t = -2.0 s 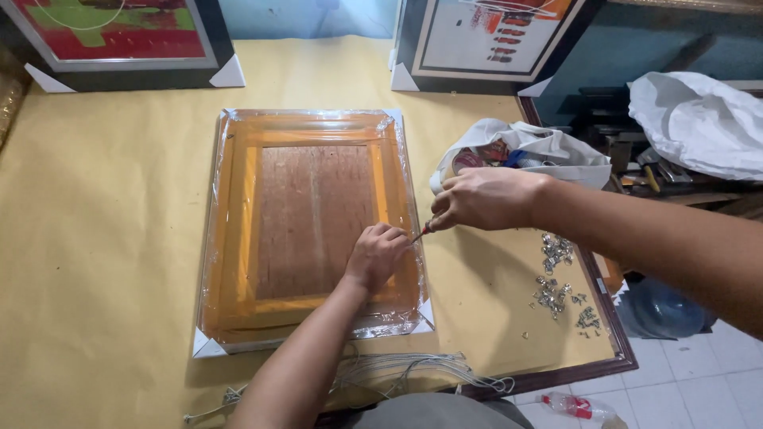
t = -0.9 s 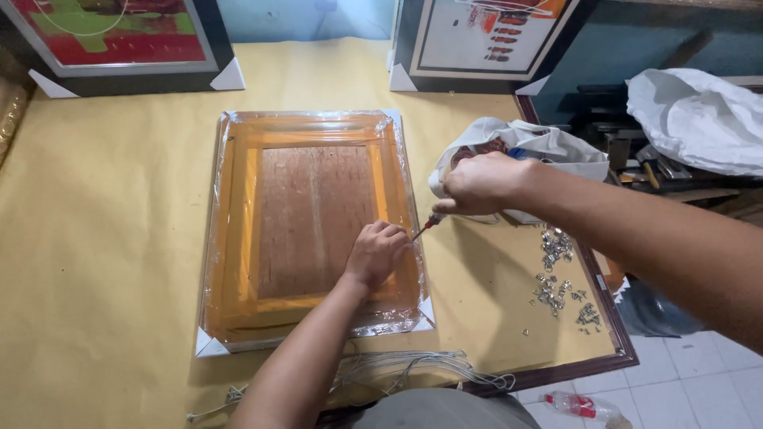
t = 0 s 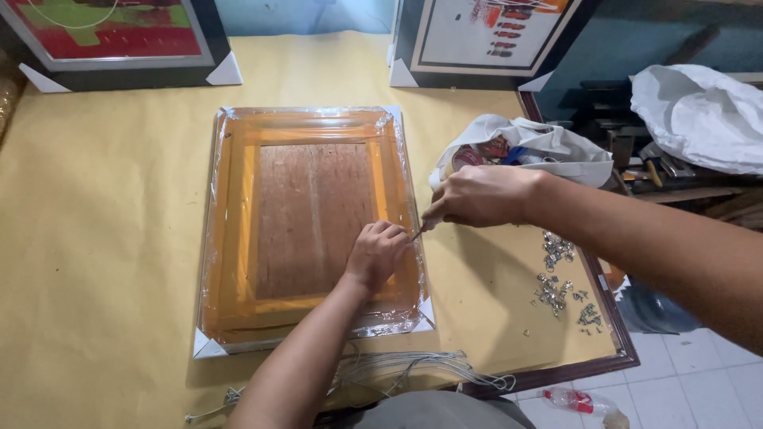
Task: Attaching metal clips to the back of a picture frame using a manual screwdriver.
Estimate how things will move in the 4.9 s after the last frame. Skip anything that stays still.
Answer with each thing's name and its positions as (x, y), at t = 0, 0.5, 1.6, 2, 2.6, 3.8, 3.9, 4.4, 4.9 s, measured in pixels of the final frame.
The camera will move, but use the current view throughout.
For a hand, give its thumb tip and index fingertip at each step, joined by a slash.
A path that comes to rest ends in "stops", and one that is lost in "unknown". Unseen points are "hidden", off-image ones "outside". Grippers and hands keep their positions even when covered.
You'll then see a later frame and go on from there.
right hand: (445, 215)/(434, 227) (454, 207)/(433, 224) (432, 206)/(454, 206) (435, 211)/(434, 214) (441, 225)/(436, 223) (440, 208)/(428, 219) (439, 215)/(424, 229) (440, 210)/(433, 215) (423, 212)/(461, 198)

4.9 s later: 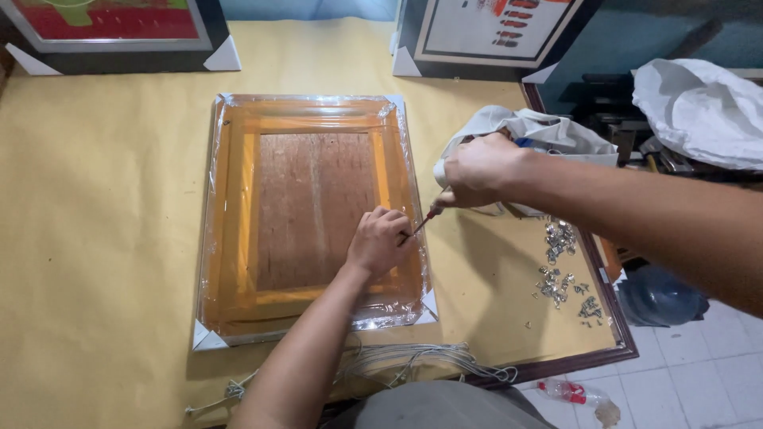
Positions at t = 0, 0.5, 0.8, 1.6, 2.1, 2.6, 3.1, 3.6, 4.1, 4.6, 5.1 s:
screwdriver with red collar: (435, 210) (433, 210) (439, 207) (430, 216) (438, 211) (442, 215) (436, 213) (451, 212) (469, 234) (467, 241) (462, 216)
right hand: (430, 204)/(469, 191) (441, 196)/(442, 194) (453, 209)/(436, 197) (443, 210)/(438, 216) (449, 207)/(458, 192) (442, 204)/(465, 214) (434, 199)/(446, 204) (456, 200)/(451, 195) (479, 244)/(481, 235) (475, 257)/(480, 241) (476, 224)/(467, 207)

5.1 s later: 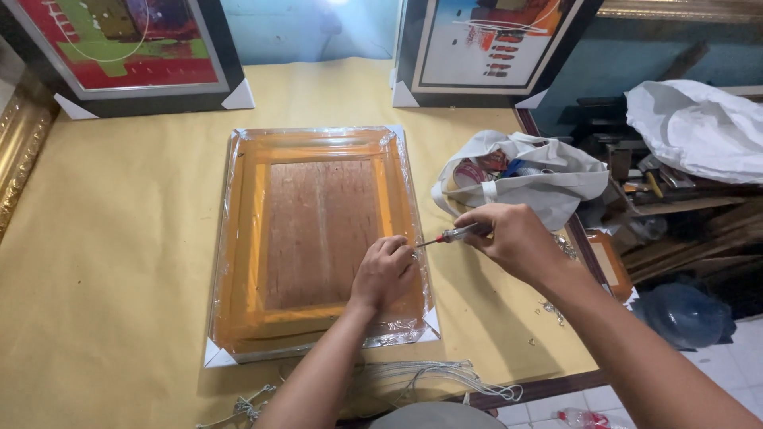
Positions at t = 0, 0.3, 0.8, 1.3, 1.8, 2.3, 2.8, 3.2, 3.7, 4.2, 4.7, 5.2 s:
screwdriver with red collar: (452, 235) (444, 237) (433, 241) (434, 235) (439, 236) (434, 237) (436, 234) (433, 238) (430, 237) (436, 232) (433, 241) (429, 236)
right hand: (465, 242)/(456, 226) (461, 242)/(448, 230) (436, 239)/(435, 240) (455, 227)/(449, 230) (465, 238)/(434, 229) (425, 231)/(445, 218) (437, 217)/(448, 221) (442, 231)/(445, 235) (446, 234)/(435, 238) (439, 241)/(449, 221) (432, 227)/(453, 243) (428, 224)/(441, 227)

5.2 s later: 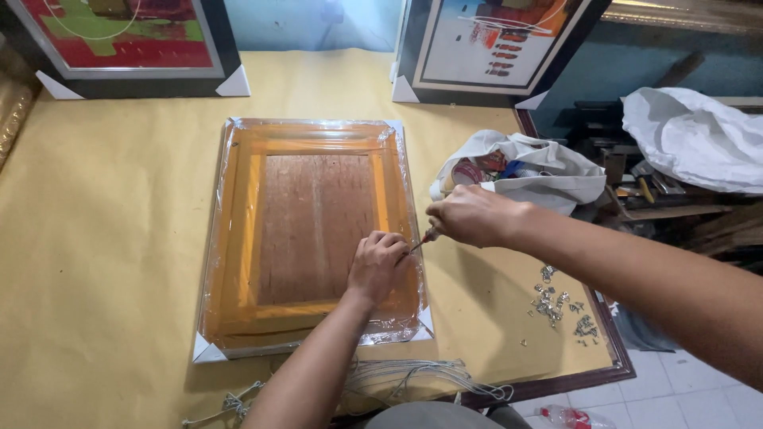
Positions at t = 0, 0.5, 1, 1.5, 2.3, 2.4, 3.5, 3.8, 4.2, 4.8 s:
left hand: (410, 256)/(406, 256) (410, 257)/(406, 255) (409, 257)/(405, 254) (409, 259)/(407, 242) (414, 274)/(408, 258) (415, 273)/(408, 260) stops
right hand: (431, 221)/(444, 224) (451, 226)/(440, 239) (457, 223)/(434, 234) (435, 216)/(461, 216) (460, 232)/(433, 225) (454, 231)/(434, 241) (430, 225)/(451, 218) (433, 221)/(429, 232) (450, 224)/(440, 209) (447, 232)/(441, 206)

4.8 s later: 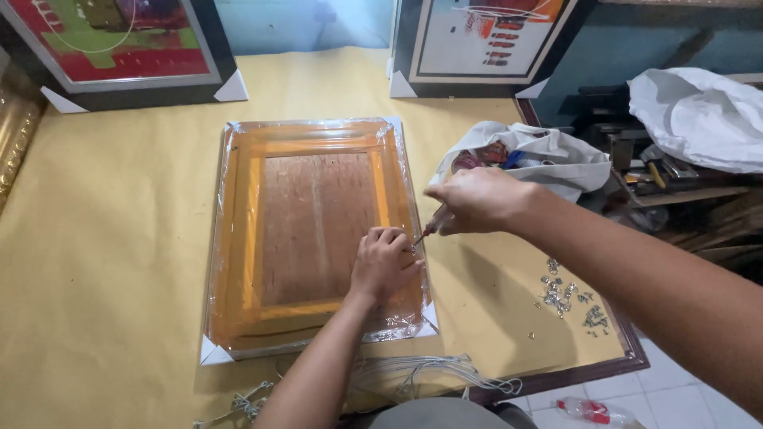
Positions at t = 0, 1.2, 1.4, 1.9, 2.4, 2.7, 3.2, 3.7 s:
right hand: (442, 229)/(436, 203) (430, 219)/(453, 222) (445, 223)/(427, 228) (429, 227)/(435, 223) (425, 222)/(435, 234) (453, 239)/(430, 227) (421, 222)/(436, 211) (432, 213)/(447, 221)

